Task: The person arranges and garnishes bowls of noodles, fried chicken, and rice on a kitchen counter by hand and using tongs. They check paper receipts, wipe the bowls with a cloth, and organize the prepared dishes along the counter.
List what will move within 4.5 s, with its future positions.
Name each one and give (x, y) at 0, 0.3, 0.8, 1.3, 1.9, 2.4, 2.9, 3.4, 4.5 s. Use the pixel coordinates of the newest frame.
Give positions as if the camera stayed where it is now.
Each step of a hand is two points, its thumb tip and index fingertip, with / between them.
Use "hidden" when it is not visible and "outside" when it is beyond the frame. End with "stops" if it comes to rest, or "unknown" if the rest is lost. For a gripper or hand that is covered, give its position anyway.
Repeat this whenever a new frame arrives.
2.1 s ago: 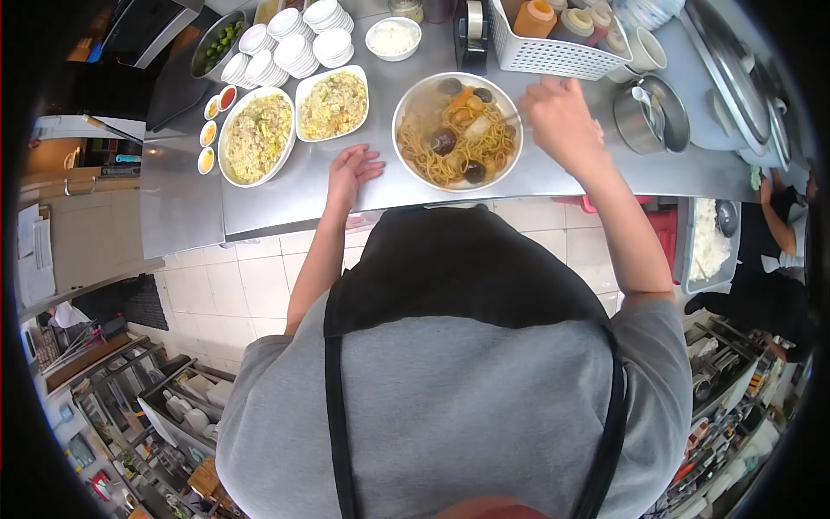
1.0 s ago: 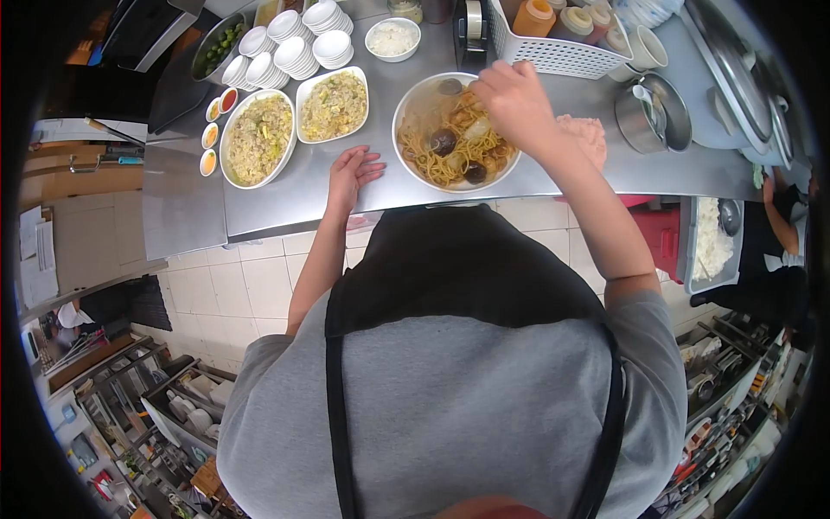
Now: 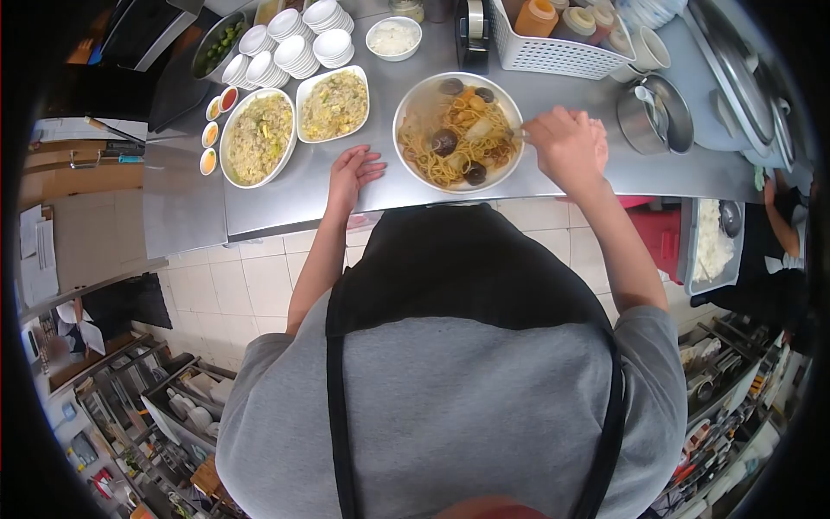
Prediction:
metal tongs: (519, 135) (487, 117) (502, 153) (510, 123) (492, 112) (505, 121) (506, 131) (511, 123) (514, 153)
right hand: (542, 136)/(534, 132) (500, 116)/(490, 106) (512, 155)/(512, 146) (531, 124)/(530, 116) (501, 112)/(495, 99) (523, 127)/(516, 115) (520, 131)/(515, 124) (529, 125)/(522, 118) (531, 154)/(528, 155)

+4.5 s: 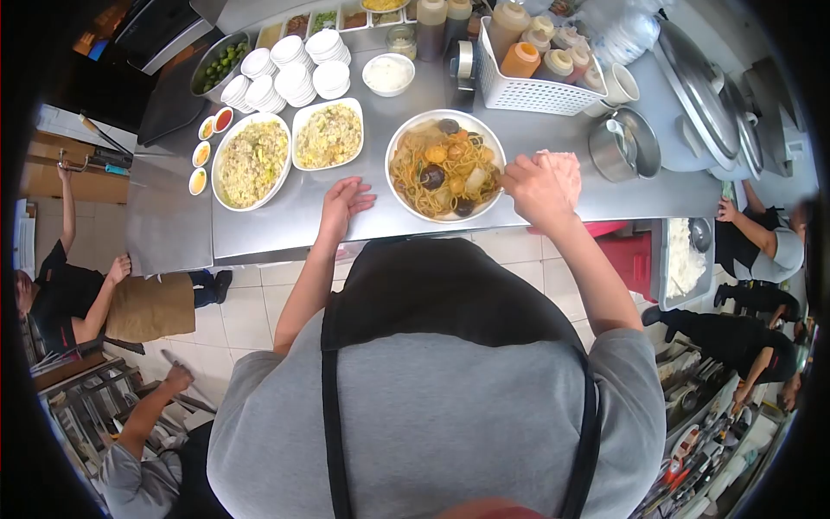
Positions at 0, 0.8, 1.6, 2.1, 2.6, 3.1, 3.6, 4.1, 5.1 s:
metal tongs: (501, 184) (515, 160) (508, 145) (507, 181) (509, 151) (439, 128) (483, 151) (488, 194) (472, 190)
right hand: (515, 184)/(512, 185) (532, 159)/(530, 152) (531, 154)/(529, 142) (518, 181)/(514, 173) (534, 159)/(525, 149) (447, 150)/(443, 144) (492, 162)/(486, 152) (505, 194)/(495, 187) (478, 188)/(471, 174)

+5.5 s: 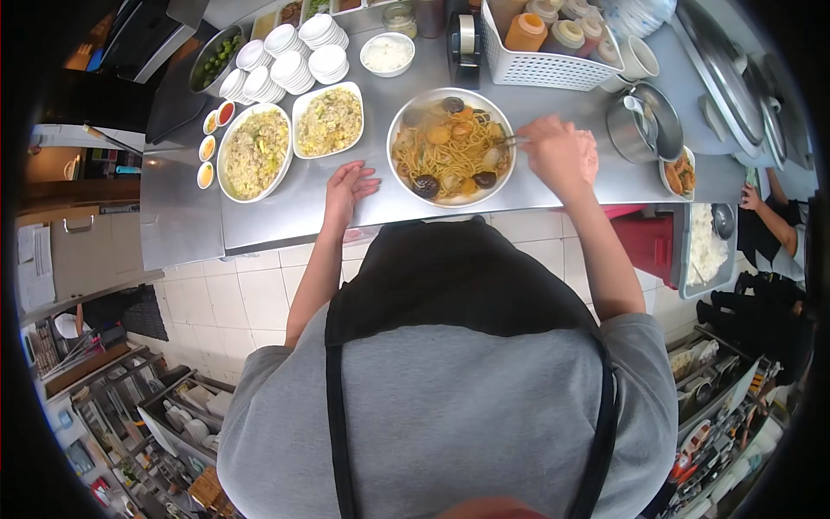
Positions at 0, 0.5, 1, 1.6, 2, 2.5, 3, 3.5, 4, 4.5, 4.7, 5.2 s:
metal tongs: (511, 140) (495, 151) (470, 138) (596, 96) (642, 122) (477, 115) (517, 139) (475, 178) (438, 184) (482, 156) (647, 118) (649, 124)
left hand: (357, 164)/(363, 160) (356, 164)/(362, 161) (357, 164)/(364, 160) (357, 164)/(364, 161) (376, 150)/(382, 150) (384, 142)/(389, 142) (380, 139)/(388, 140) (382, 138)/(390, 139) (393, 132)/(395, 133) (393, 132)/(397, 136) (394, 134)/(400, 136) (410, 172)/(411, 166)
right hand: (523, 143)/(522, 134) (511, 150)/(506, 139) (488, 138)/(484, 127) (611, 101)/(615, 89) (643, 118)/(642, 108) (504, 138)/(498, 139) (529, 126)/(518, 124) (488, 176)/(482, 168) (459, 187)/(446, 176) (497, 166)/(490, 148) (643, 112)/(650, 107) (602, 134)/(605, 134)

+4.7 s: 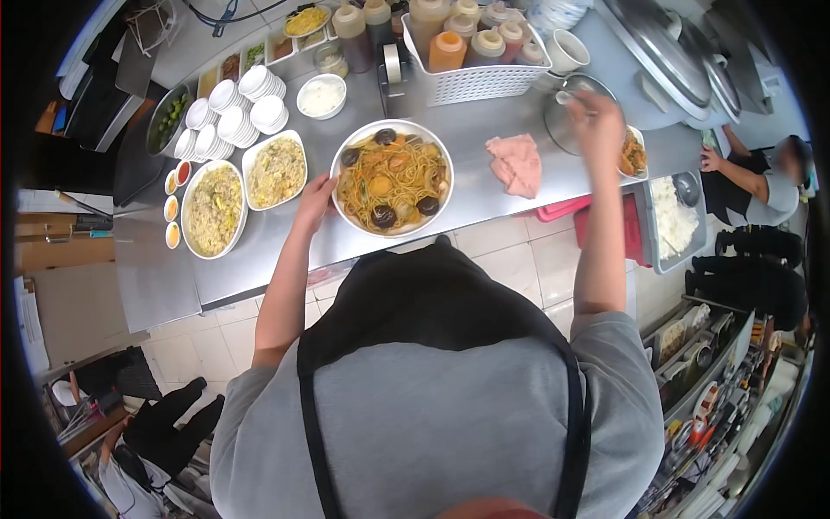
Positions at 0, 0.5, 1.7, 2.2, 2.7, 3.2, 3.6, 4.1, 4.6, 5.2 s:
pink cloth: (515, 165) (515, 165) (359, 135) (380, 134) (418, 136) (464, 141) (472, 139) (454, 151) (440, 143) (368, 157)
left hand: (336, 175)/(342, 176) (353, 209)/(356, 203) (342, 155)/(353, 135) (339, 160)/(352, 136) (340, 168)/(346, 147) (341, 155)/(335, 140) (383, 136)/(385, 127) (361, 136)/(361, 136) (350, 147)/(353, 145) (331, 169)/(330, 168)
right hand: (568, 105)/(575, 98) (537, 135)/(541, 134) (373, 128)/(371, 124) (394, 130)/(397, 121) (433, 144)/(438, 126) (487, 132)/(493, 124) (496, 125)/(494, 118) (446, 121)/(448, 116) (403, 130)/(404, 127) (401, 138)/(387, 139)

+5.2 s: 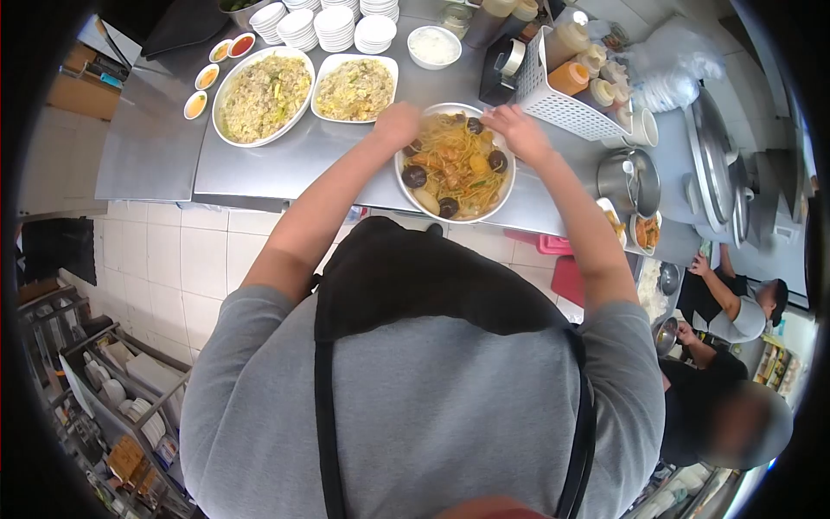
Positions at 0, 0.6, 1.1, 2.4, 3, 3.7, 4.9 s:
white bowl of noodles with mushrooms: (455, 163) (456, 163) (454, 160) (447, 152) (450, 151) (436, 164) (455, 177)
pink cloth: (499, 128) (496, 112) (517, 145) (537, 146) (508, 128) (531, 151) (472, 242)
left hand: (418, 116)/(415, 115) (418, 117)/(416, 115) (419, 115)/(414, 113) (428, 95)/(427, 98) (415, 106)/(414, 102) (389, 177)/(384, 169) (400, 196)/(417, 176)
right hand: (502, 125)/(490, 119) (500, 134)/(496, 121) (525, 144)/(522, 142) (496, 117)/(496, 115) (513, 132)/(516, 131) (551, 134)/(555, 136) (488, 208)/(470, 196)

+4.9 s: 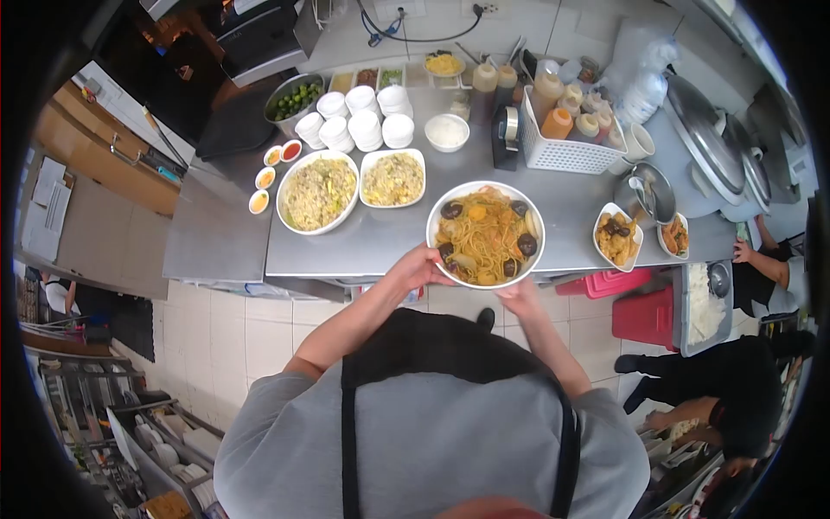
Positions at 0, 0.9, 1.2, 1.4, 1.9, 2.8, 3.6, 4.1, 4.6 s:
white bowl of noodles with mushrooms: (485, 235) (459, 203) stops
pink cloth: (514, 289) hidden hidden hidden (564, 217) stops
pinch of chopped green onion: hidden hidden hidden hidden (391, 69) (475, 192) hidden hidden hidden
left hand: (442, 255)/(453, 239) (324, 259)/(334, 261) (334, 345)/(333, 348) (335, 350)/(330, 352) (296, 301)/(297, 307) (307, 297)/(308, 300) (307, 329)/(308, 327) (296, 319)/(297, 321) (234, 322)/(237, 325)
right hand: (516, 252)/(499, 246) (377, 66)/(377, 68) (381, 81)/(381, 78) (383, 78)/(384, 77) (396, 58)/(398, 57) (489, 173)/(488, 167) (365, 68)/(363, 66) (367, 66)/(366, 64) (404, 68)/(402, 65)

